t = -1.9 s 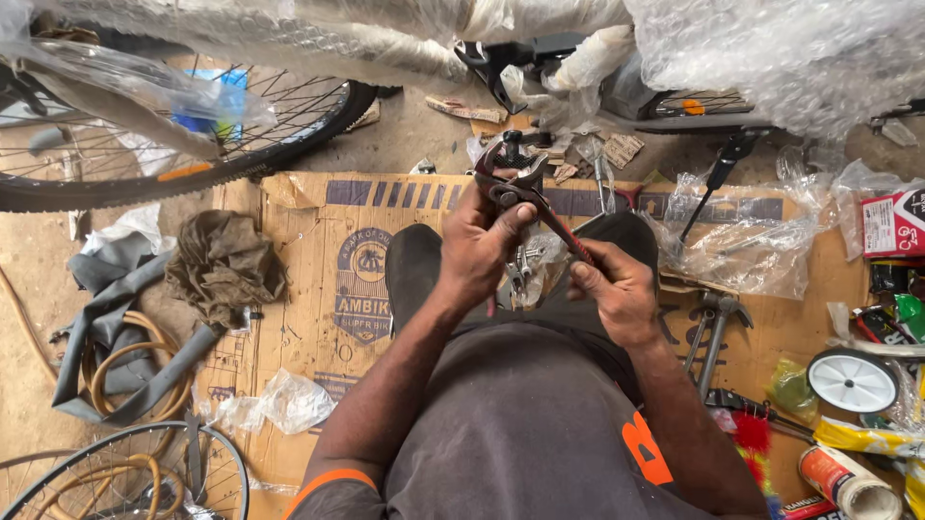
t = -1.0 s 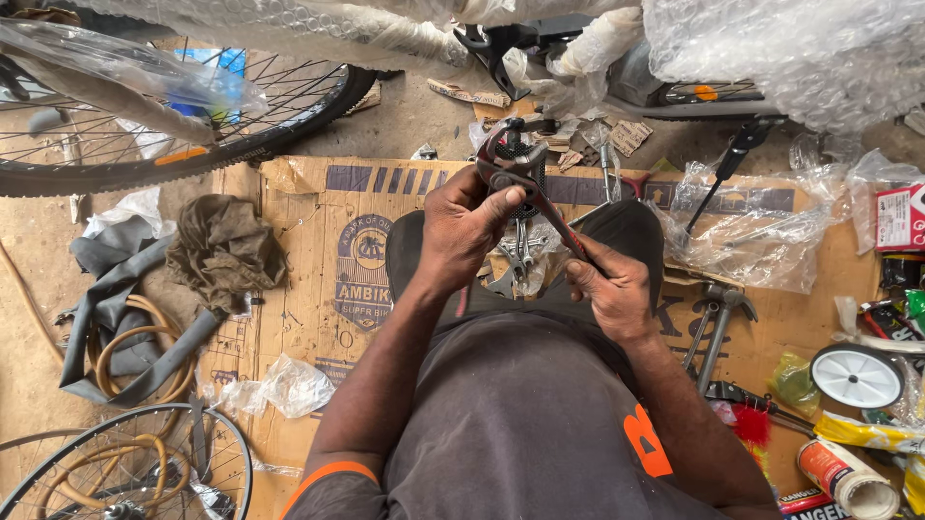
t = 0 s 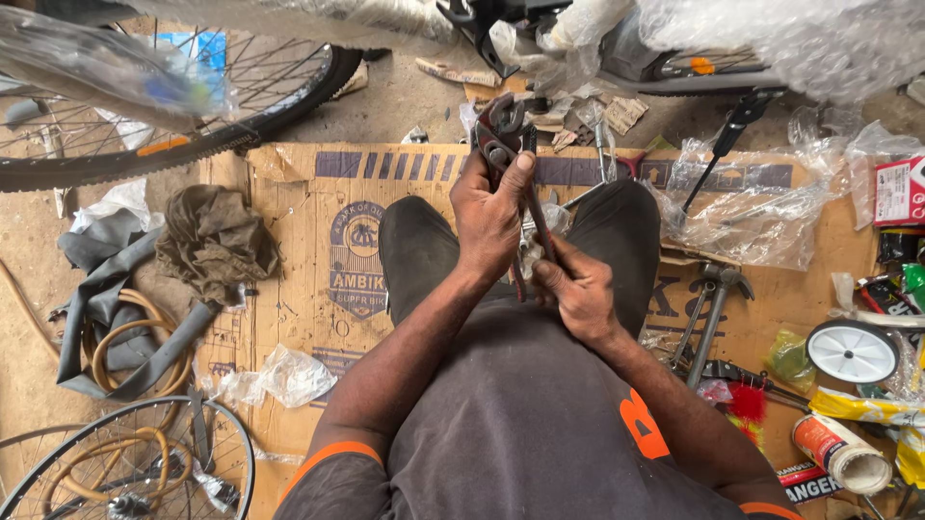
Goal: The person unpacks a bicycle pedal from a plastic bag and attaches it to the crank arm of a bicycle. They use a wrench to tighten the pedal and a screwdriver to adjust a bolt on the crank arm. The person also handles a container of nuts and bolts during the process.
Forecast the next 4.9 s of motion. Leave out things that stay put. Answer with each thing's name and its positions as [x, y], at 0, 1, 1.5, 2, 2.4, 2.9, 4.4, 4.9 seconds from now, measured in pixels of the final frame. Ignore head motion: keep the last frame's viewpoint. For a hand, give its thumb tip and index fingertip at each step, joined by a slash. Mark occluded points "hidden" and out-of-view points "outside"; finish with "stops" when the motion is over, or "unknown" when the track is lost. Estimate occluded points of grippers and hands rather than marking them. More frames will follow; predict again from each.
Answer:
red-handled pliers: [517, 188] [626, 99] [565, 42] [602, 46] [537, 92] [493, 123] [474, 123] hidden
black bicycle pedal: [517, 144] [514, 153] [513, 146] [519, 143] [678, 152] [463, 165] [442, 170] [658, 161]
black crank arm: [523, 105] [518, 93] [505, 79] [519, 69] [605, 86] [538, 100] [538, 101] [599, 87]
left hand: [526, 161]/[522, 166] [515, 156]/[475, 132] [517, 148]/[509, 132] [536, 147]/[524, 126] [664, 171]/[650, 154] [474, 181]/[471, 170] [478, 177]/[477, 172] [667, 161]/[659, 146]
right hand: [540, 269]/[534, 235] [645, 101]/[663, 2] [584, 67]/outside [621, 74]/[550, 50] [687, 126]/[664, 103] [475, 133]/[459, 121] [469, 131]/[445, 115] outside

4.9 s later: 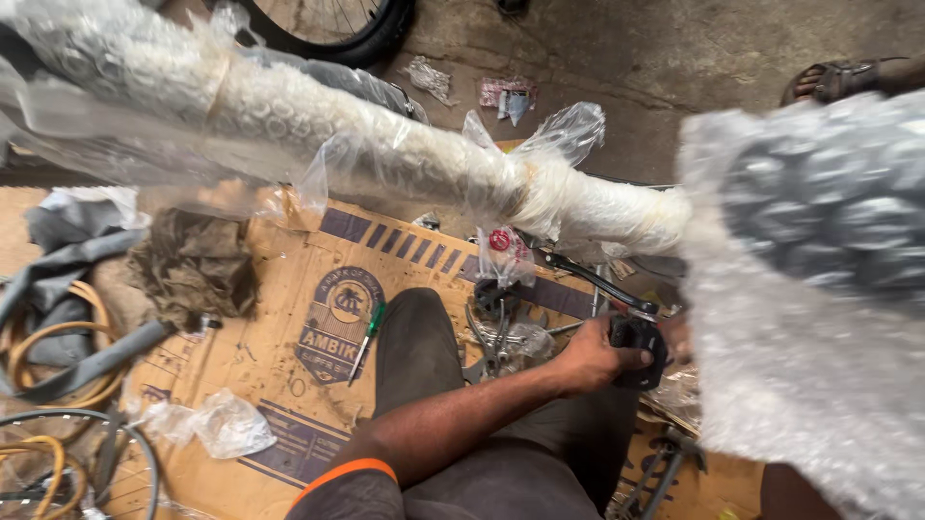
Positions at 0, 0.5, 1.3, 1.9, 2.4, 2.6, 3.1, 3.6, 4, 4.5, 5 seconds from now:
black bicycle pedal: [637, 351] [620, 360] hidden hidden [625, 339] hidden hidden hidden hidden hidden [608, 339]
left hand: [644, 358]/[642, 336] [631, 354]/[633, 358] [601, 352]/[608, 341] [578, 344]/[586, 330] [498, 349]/[502, 332] [567, 357]/[570, 342] [625, 357]/[628, 352] [604, 338]/[610, 328] [601, 337]/[607, 326] [617, 341]/[623, 328] [605, 336]/[606, 325]
right hand: [782, 311]/[751, 295] [869, 366]/[837, 345] [542, 285]/[545, 282] [490, 292]/[492, 290] [464, 303]/[457, 277] [641, 365]/[610, 310] outside [666, 312]/[646, 289] [619, 306]/[611, 293] [530, 275]/[533, 263] [584, 279]/[563, 252]

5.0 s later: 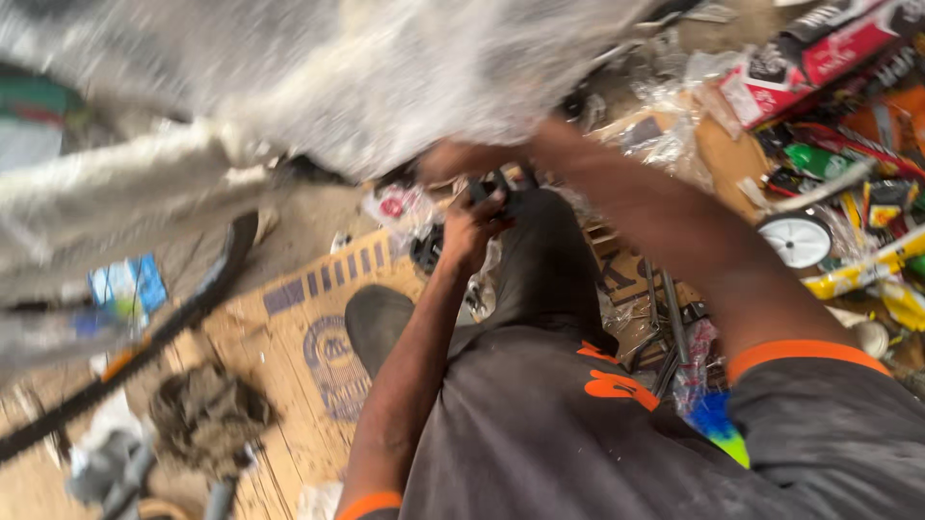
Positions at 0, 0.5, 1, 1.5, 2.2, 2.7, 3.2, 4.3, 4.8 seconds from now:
red-handled pliers: hidden [561, 186] [588, 272] [528, 224] hidden hidden hidden hidden hidden
black bicycle pedal: [494, 194] [520, 183] stops
left hand: [498, 195]/[496, 187] [488, 196]/[488, 191] [481, 185]/[484, 179] [520, 206]/[525, 200] [695, 259]/[694, 256] [866, 242]/[856, 239] outside [902, 261]/[908, 265] [754, 330]/[746, 332]
right hand: [422, 164]/[393, 159] [714, 164]/[709, 149] [620, 266]/[598, 257] [523, 266]/[515, 259] [827, 392]/[832, 389] [846, 352]/[873, 371] [828, 349]/[836, 359] [845, 356]/[853, 371] [891, 406]/[904, 411]

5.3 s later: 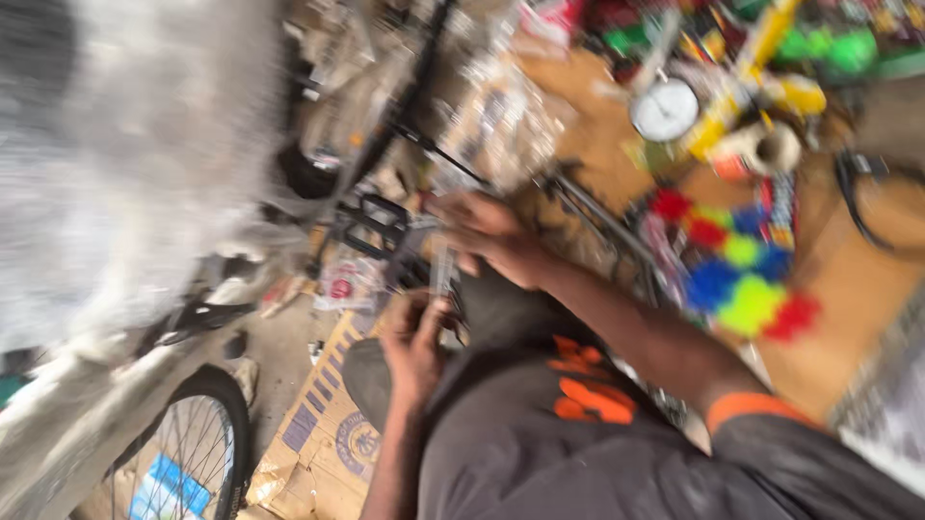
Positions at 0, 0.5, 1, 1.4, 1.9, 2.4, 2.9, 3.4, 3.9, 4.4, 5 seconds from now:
black bicycle pedal: [371, 227] [371, 227] [362, 232] [405, 233] [389, 233] [369, 233] [345, 233] stops
small silver spanner: [442, 272] [261, 219] hidden hidden hidden hidden [263, 274] hidden hidden hidden hidden
left hand: [440, 302]/[441, 301] [285, 319]/[293, 306] [301, 240]/[301, 232] [354, 240]/[359, 232] [361, 234]/[363, 224] [361, 257]/[359, 246] [254, 288]/[267, 269] [310, 265]/[320, 262] [344, 244]/[339, 233] [352, 233]/[347, 225] [304, 215]/[320, 230]
right hand: [448, 236]/[435, 209] [272, 202]/[262, 195] [304, 201]/[305, 211] [296, 187]/[298, 196] [288, 218]/[282, 223] [263, 252]/[252, 250] [253, 261]/[243, 246] [260, 188]/[275, 193] [283, 235]/[294, 223] [272, 262]/[276, 252] [257, 293]/[254, 290]

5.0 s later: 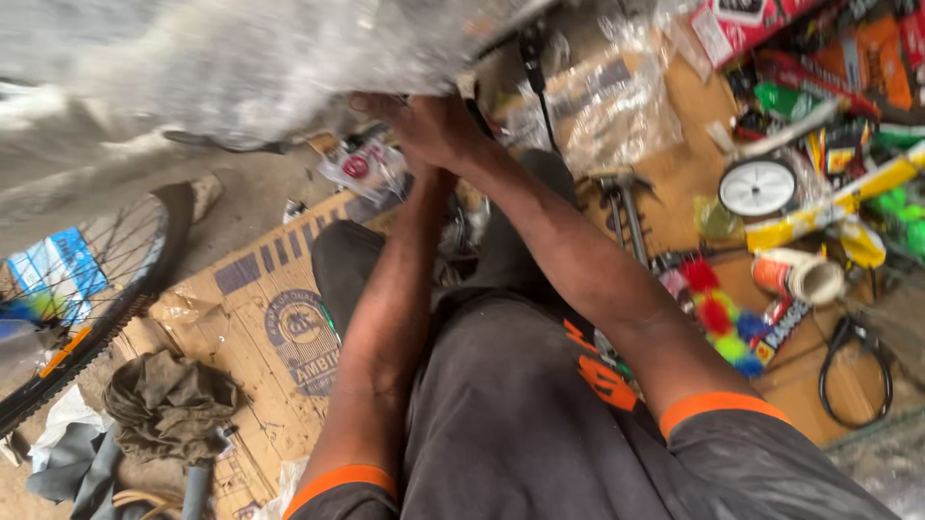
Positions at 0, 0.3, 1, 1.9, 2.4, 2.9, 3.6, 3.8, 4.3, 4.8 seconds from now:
steel claw hammer: [632, 220] [627, 214] [601, 159] [479, 191] [502, 198] [459, 196] [440, 205] [436, 207] [456, 204] [430, 206]
left hand: [452, 97]/[444, 117] [444, 83]/[451, 122] [450, 106]/[446, 135] [448, 101]/[454, 141] [445, 105]/[454, 140] [438, 110]/[454, 119] [439, 117]/[455, 116] [444, 121]/[455, 119] [440, 109]/[462, 120] [441, 119]/[458, 119]
right hand: [375, 147]/[369, 139] [619, 182]/[634, 171] [579, 191]/[590, 157] [490, 204]/[488, 153] [495, 208]/[500, 158] [482, 208]/[479, 158] [470, 216]/[473, 166] [466, 221]/[467, 169] [474, 213]/[486, 164] [462, 214]/[455, 171]

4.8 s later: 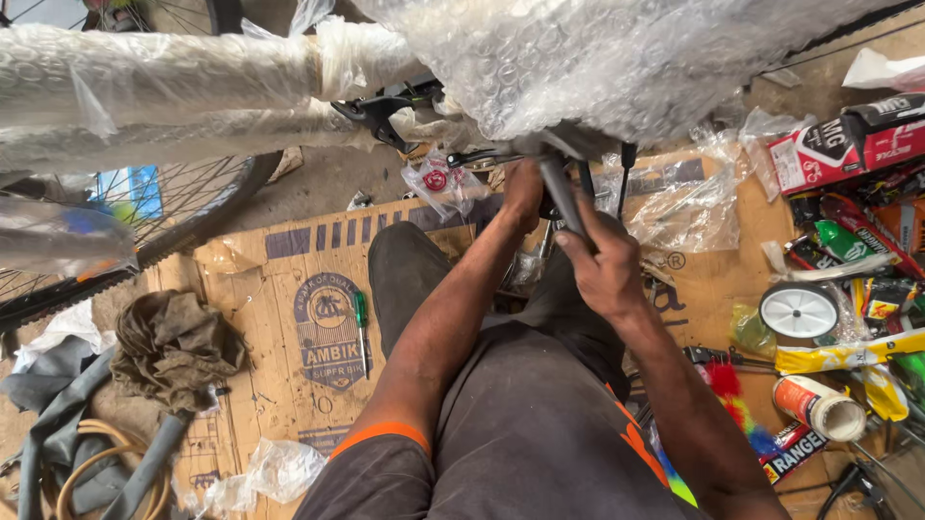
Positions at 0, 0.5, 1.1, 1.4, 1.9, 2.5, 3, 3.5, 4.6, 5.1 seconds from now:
small silver spanner: [514, 157] [514, 159] [564, 143] hidden hidden hidden hidden hidden hidden hidden
steel claw hammer: [569, 209] [628, 260] [670, 293] [653, 275] stops
left hand: [544, 155]/[557, 161] [538, 152]/[525, 171] [602, 152]/[601, 145] [576, 241]/[576, 211] [361, 153]/[349, 127] [362, 130]/[328, 100] [356, 129]/[338, 121] [356, 127]/[341, 120] [317, 133]/[329, 119] [348, 134]/[330, 145]
right hand: [560, 236]/[567, 196] [611, 276]/[619, 252] [661, 281]/[678, 276] [600, 228]/[607, 217] [442, 201]/[441, 182] [407, 90]/[394, 101] [386, 126]/[393, 112] [393, 127]/[389, 111] [386, 114]/[390, 109] [390, 122]/[396, 135]

